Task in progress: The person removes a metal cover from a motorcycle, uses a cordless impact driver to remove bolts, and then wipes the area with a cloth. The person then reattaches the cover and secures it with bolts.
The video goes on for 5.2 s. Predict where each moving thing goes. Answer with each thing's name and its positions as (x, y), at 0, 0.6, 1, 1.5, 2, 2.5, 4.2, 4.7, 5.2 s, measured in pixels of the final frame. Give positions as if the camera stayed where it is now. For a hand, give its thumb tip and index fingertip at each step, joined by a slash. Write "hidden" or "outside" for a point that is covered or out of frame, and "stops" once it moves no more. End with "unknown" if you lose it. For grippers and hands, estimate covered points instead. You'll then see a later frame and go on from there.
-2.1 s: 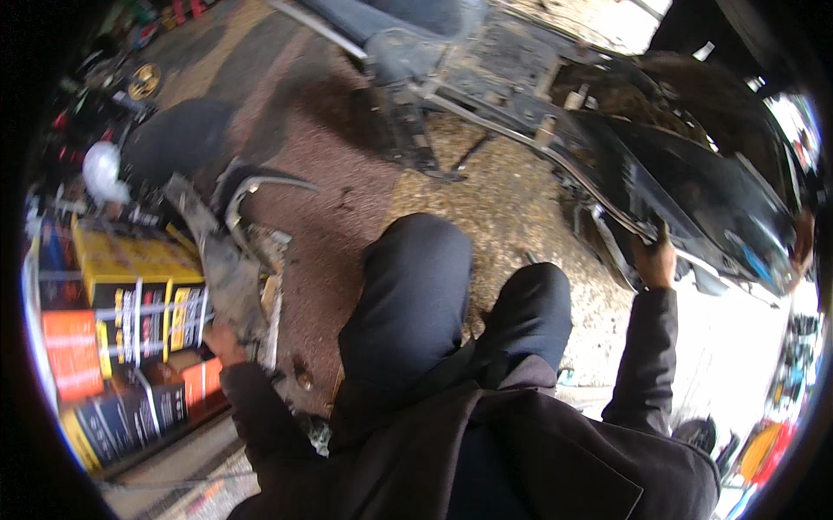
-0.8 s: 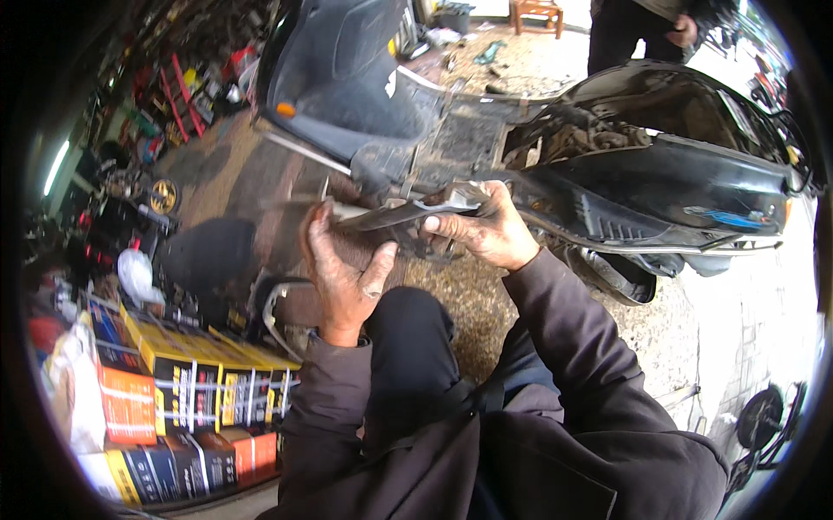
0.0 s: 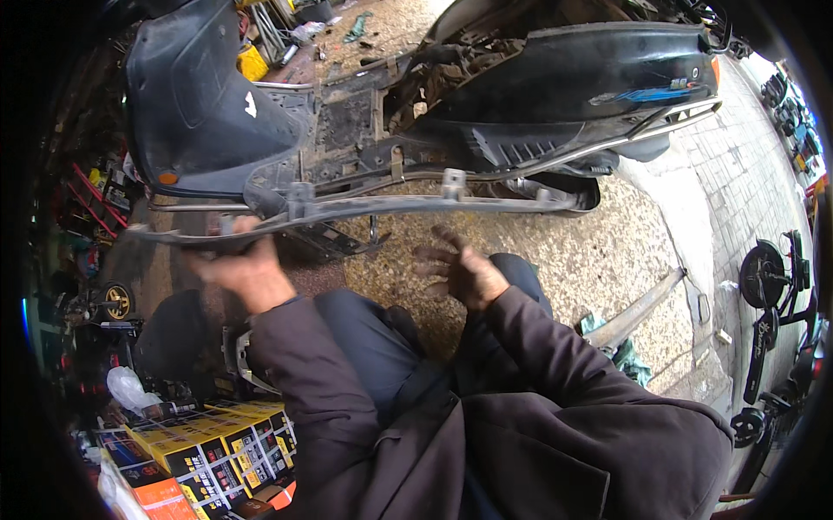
long grey plastic side panel: (358, 208) (478, 227) (457, 214) (434, 212) (409, 209) (419, 197) (424, 220) (346, 164) (486, 185)
left hand: (181, 244)/(204, 227) (371, 234)/(394, 220) (327, 200)/(334, 201) (340, 233)/(330, 227) (303, 214)/(313, 218) (303, 207)/(311, 208) (297, 219)/(318, 215) (204, 147)/(205, 133) (222, 124)/(235, 104)
right hand: (465, 247)/(435, 233) (576, 224)/(562, 215) (533, 202)/(523, 195) (523, 193)/(513, 188) (499, 191)/(492, 185) (502, 183)/(491, 177) (546, 195)/(529, 191) (432, 203)/(448, 204) (523, 143)/(514, 136)

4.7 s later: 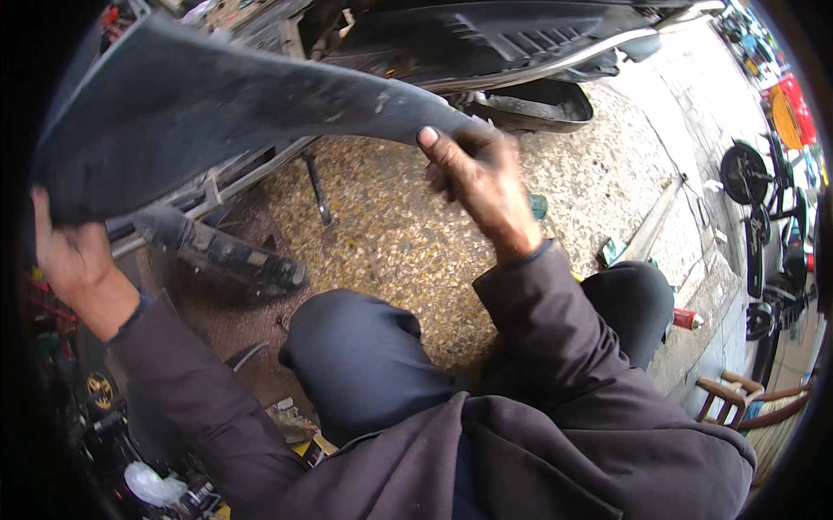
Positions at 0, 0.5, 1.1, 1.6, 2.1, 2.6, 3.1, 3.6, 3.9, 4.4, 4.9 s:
long grey plastic side panel: (247, 104) (515, 85) (454, 139) (412, 156) (406, 122) (411, 112) (366, 126) (362, 131) (363, 127) (368, 123) (373, 119)
right hand: (428, 131)/(440, 133) (593, 7)/outside (607, 88)/(589, 76) (530, 136)/(482, 122) (482, 110)/(455, 109) (468, 104)/(442, 98) (520, 100)/(474, 91) (489, 112)/(459, 99) (481, 105)/(453, 97) (509, 92)/(482, 82) (579, 63)/(541, 54)

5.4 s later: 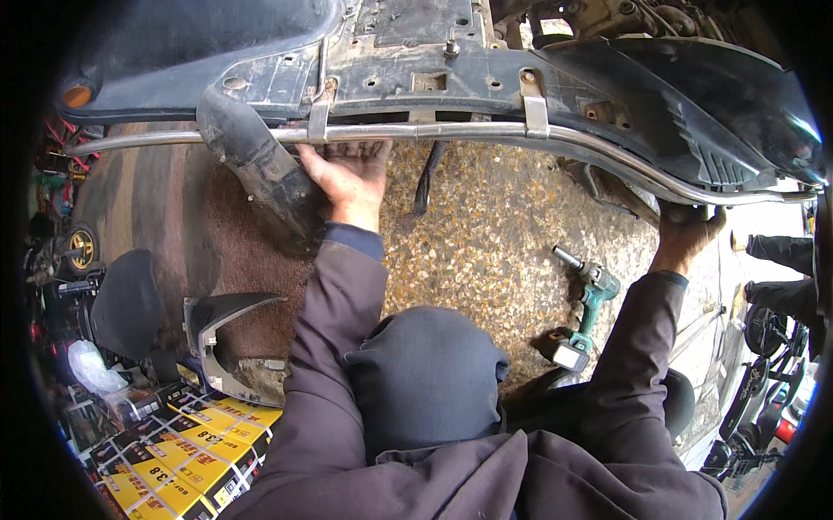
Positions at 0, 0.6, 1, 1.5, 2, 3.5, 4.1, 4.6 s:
long grey plastic side panel: (553, 147) (550, 147) (579, 154) (590, 161) (586, 153) (605, 163) (608, 171) (608, 170)
left hand: (297, 141)/(341, 118) (345, 122)/(367, 111) (389, 114)/(411, 119) (419, 117)/(433, 120) (414, 118)/(423, 117) (358, 120)/(370, 118) (373, 115)/(382, 117) (412, 108)/(423, 112)
right hand: (723, 201)/(702, 175) (720, 204)/(702, 178) (720, 205)/(705, 178) (728, 219)/(711, 185) (724, 216)/(705, 182) (711, 200)/(696, 170) stops

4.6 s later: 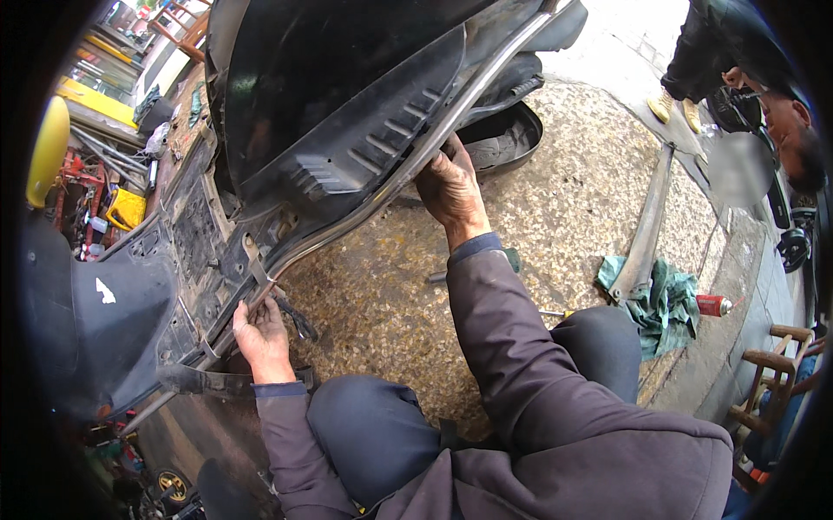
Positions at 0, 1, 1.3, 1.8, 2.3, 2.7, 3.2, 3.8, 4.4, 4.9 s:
long grey plastic side panel: (358, 224) (340, 239) hidden hidden hidden hidden (365, 218) (426, 155) (424, 148) (441, 150)
left hand: (239, 301)/(246, 297) (258, 274)/(270, 264) (244, 301)/(251, 296) (224, 346)/(229, 331) (217, 347)/(219, 323) (251, 335)/(249, 336) (349, 235)/(320, 210) (395, 184)/(367, 135) (379, 182)/(369, 150) (394, 173)/(388, 145)
right hand: (438, 156)/(424, 121) (450, 137)/(434, 120) (460, 121)/(435, 109) (474, 113)/(452, 104) (469, 116)/(447, 108) (472, 125)/(450, 116) (435, 153)/(419, 127) (417, 146)/(399, 122) (406, 137)/(395, 114) (429, 137)/(421, 123)

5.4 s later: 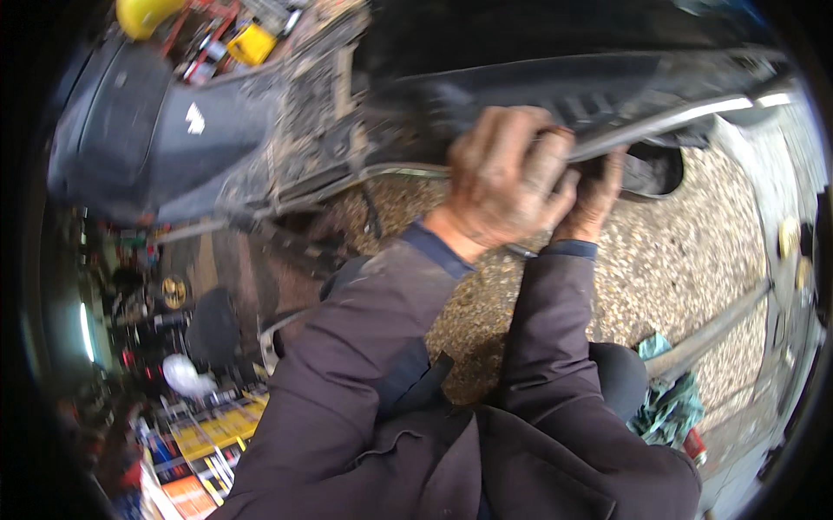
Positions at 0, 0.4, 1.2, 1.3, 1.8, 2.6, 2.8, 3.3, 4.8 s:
dusty black curved plastic cover: (293, 244) (277, 235) (307, 216) (301, 213) (216, 295) (233, 379) (259, 377) (267, 362) hidden
left hand: (561, 174)/(562, 141) (302, 248)/(300, 244) (293, 249)/(273, 240) (287, 242)/(268, 232) (169, 290)/(170, 282) (193, 371)/(194, 382) (219, 371)/(215, 379) (245, 352)/(245, 356) (270, 167)/(265, 160)
right hand: (621, 143)/(596, 122) (466, 177)/(462, 189) (325, 249)/(334, 240) (295, 243)/(299, 223) (215, 300)/(210, 275) (379, 271)/(387, 260) (393, 275)/(404, 266) (395, 277)/(406, 265) (575, 436)/(574, 435)

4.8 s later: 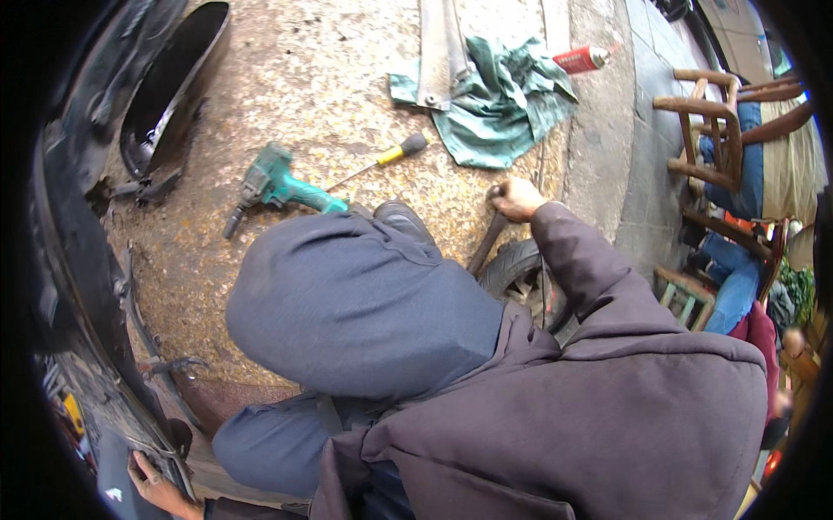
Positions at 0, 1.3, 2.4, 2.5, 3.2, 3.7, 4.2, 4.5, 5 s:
yellow-handled screwdriver: (384, 159) hidden hidden hidden hidden hidden (240, 192) (169, 326) (166, 358)
small metal screw: hidden hidden hidden hidden (191, 425) (187, 434) (182, 427) (185, 403) (180, 400)
left hand: (131, 449)/(132, 449) (219, 415)/(222, 415) (190, 361)/(191, 361) (189, 373)/(190, 373) (189, 430)/(189, 427) (186, 439)/(186, 435) (180, 433)/(179, 428) (186, 408)/(180, 399) (185, 405)/(177, 395)
right hand: (496, 203)/(497, 203) (434, 94)/(426, 90) (240, 164)/(247, 149) (251, 152)/(259, 140) (512, 131)/(511, 122) (483, 135)/(479, 124) (278, 175)/(257, 166) (178, 323)/(155, 317) (168, 359)/(147, 354)

